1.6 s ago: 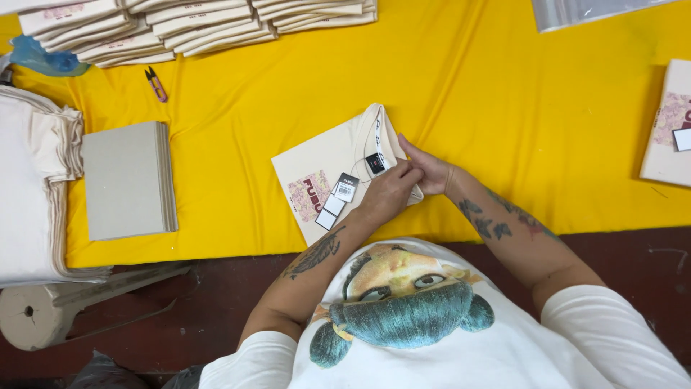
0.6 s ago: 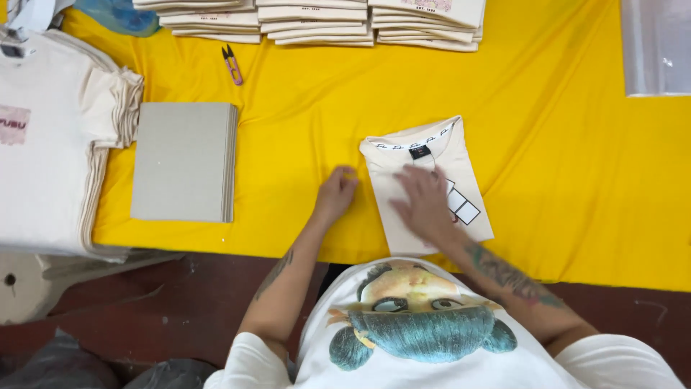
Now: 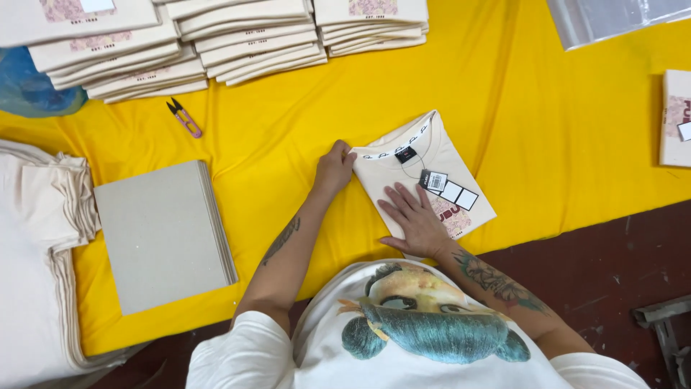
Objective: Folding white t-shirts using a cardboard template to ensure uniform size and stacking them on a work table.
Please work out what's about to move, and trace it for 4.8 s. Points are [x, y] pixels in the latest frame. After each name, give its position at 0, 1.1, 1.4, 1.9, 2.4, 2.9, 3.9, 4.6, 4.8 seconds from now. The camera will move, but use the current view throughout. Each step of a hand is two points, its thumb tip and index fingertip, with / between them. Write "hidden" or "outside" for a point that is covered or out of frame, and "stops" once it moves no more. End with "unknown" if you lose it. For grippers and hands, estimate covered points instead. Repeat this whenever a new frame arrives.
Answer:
pink thread snips with black blades: [185, 118] [183, 118] [191, 110] [332, 130] [384, 150] stops
left hand: [353, 153]/[349, 155] [190, 125]/[179, 122] [193, 110]/[182, 110] [332, 142]/[338, 134] [388, 159]/[380, 148] stops
right hand: [376, 242]/[376, 201] [401, 149]/[403, 147] [406, 143]/[407, 142] [402, 144]/[402, 142] [400, 141]/[402, 139] [402, 140]/[402, 140] [403, 139]/[403, 139] [402, 142]/[401, 142] [407, 149]/[405, 141]

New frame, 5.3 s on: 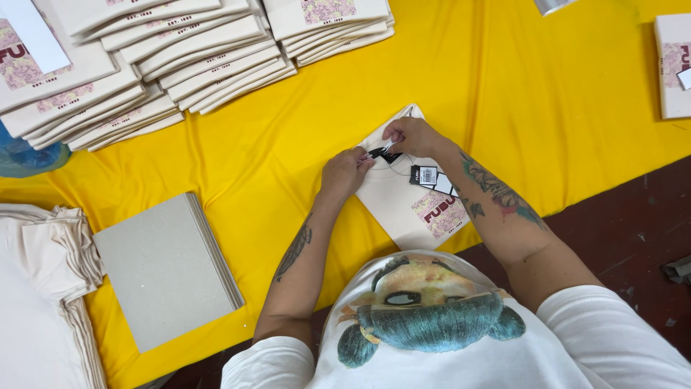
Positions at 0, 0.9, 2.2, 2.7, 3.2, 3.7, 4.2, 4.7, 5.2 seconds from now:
pink thread snips with black blades: [368, 157] [367, 157] [289, 147] stops
left hand: [371, 162]/[366, 156] [370, 162]/[365, 154] [379, 148]/[378, 144] [376, 144]/[379, 139] [378, 148]/[377, 133] [362, 149]/[364, 136] [345, 169]/[331, 154] [360, 159]/[368, 145] [370, 166]/[349, 149]
right hand: [392, 152]/[387, 140] [393, 151]/[386, 136] [393, 156]/[386, 141] [394, 141]/[388, 140] [393, 140]/[388, 139] [404, 140]/[396, 123] [444, 219]/[445, 215] [448, 205]/[465, 174] [447, 204]/[453, 187]

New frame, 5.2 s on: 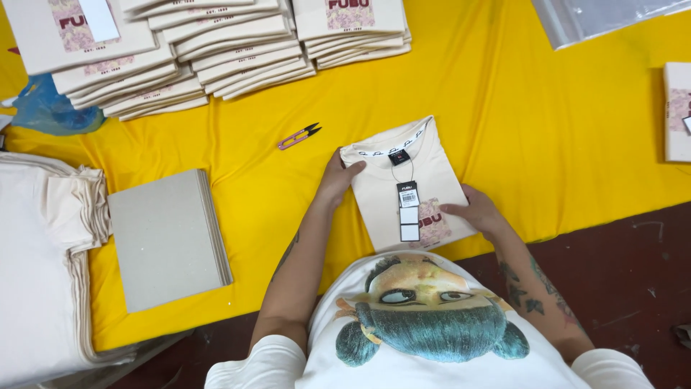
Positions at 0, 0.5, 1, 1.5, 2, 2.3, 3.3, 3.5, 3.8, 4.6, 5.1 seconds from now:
left hand: [368, 162]/[352, 146] [369, 137]/[371, 133] [363, 137]/[366, 131] [375, 146]/[377, 139] [389, 148]/[389, 145] [388, 148]/[389, 146] [392, 147]/[388, 145] [387, 140]/[385, 138] [388, 145]/[396, 133] [388, 144]/[398, 138] [389, 140]/[401, 137]
right hand: [436, 208]/[446, 195] [458, 149]/[457, 140] [457, 136]/[454, 136] [388, 177]/[399, 147] [387, 182]/[399, 152] stops

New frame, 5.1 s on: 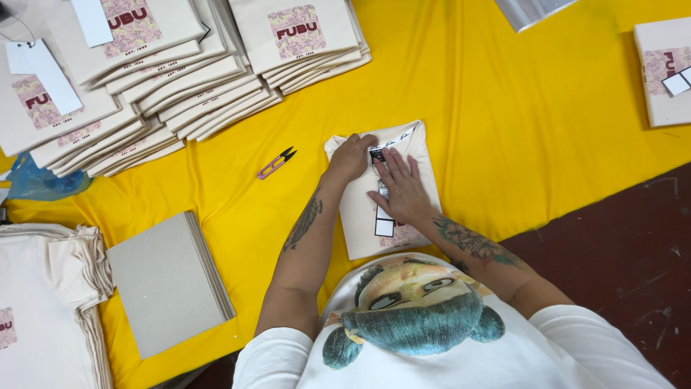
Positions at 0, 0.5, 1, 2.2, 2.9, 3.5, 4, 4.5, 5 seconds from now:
left hand: [364, 150]/[376, 144] [362, 146]/[375, 146] [371, 148]/[372, 142] [373, 147]/[378, 133] [372, 147]/[375, 131] [371, 148]/[374, 130] [372, 147]/[374, 126] [366, 130]/[371, 127] [373, 134]/[369, 124]

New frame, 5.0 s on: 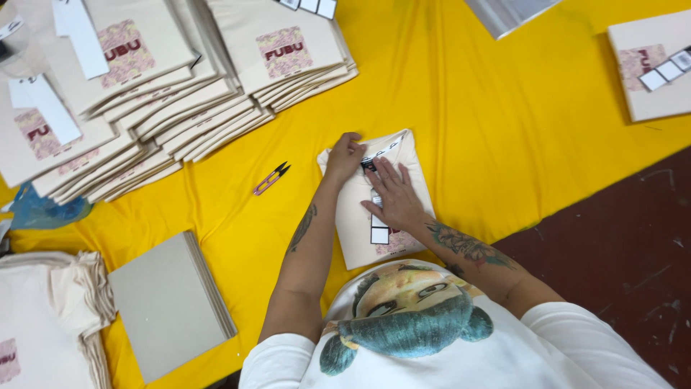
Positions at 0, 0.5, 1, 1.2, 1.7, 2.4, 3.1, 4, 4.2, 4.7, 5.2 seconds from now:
folded cream FUBU t-shirt with tags: [378, 201] [412, 207] [448, 207] [494, 208] [541, 177] [452, 178] [403, 193] [400, 185] [402, 186] [415, 195] [432, 170]
left hand: [364, 147]/[360, 137] [325, 192]/[307, 179] [354, 222]/[337, 219] [353, 218]/[339, 217] [349, 212]/[338, 210] [320, 231]/[310, 230] [316, 236]/[307, 237] [374, 200]/[365, 197] [368, 192]/[359, 188] [377, 198]/[372, 183] [311, 249]/[299, 244]
right hand: [360, 203]/[364, 169] [362, 200]/[367, 168] [420, 197]/[422, 181] [421, 199]/[415, 186] [420, 189]/[410, 187] [420, 197]/[419, 202] [388, 157]/[385, 150] [380, 161]/[377, 156] [380, 160]/[378, 155] [382, 160]/[376, 152] [405, 140]/[394, 128]

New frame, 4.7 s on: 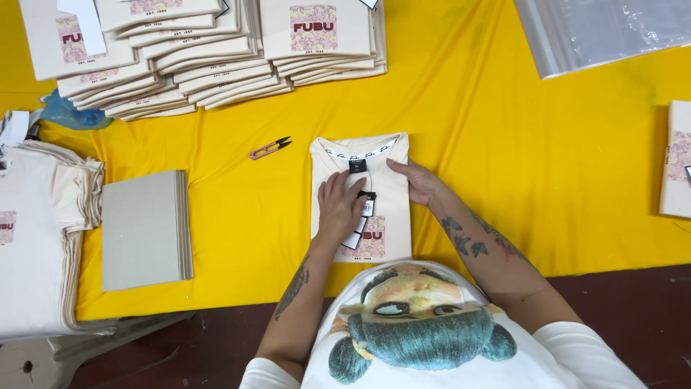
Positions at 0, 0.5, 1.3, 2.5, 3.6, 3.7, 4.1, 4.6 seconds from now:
folded cream FUBU t-shirt with tags: [361, 200] [378, 184] outside hidden hidden hidden outside outside
unfolded cream FUBU t-shirt: [22, 244] [22, 244] hidden outside outside outside outside outside
left hand: [363, 197]/[363, 180] [285, 224]/[274, 215] [283, 213]/[277, 207] [79, 278]/[69, 273] [65, 238]/[61, 240] [69, 242]/[64, 233] outside/[1, 231] outside/[12, 382]
right hand: [381, 161]/[382, 152] [409, 149]/[405, 134] outside [445, 215]/[449, 210] [313, 225]/[319, 218] [303, 232]/[307, 228] [309, 265]/[314, 262] outside/[187, 352]

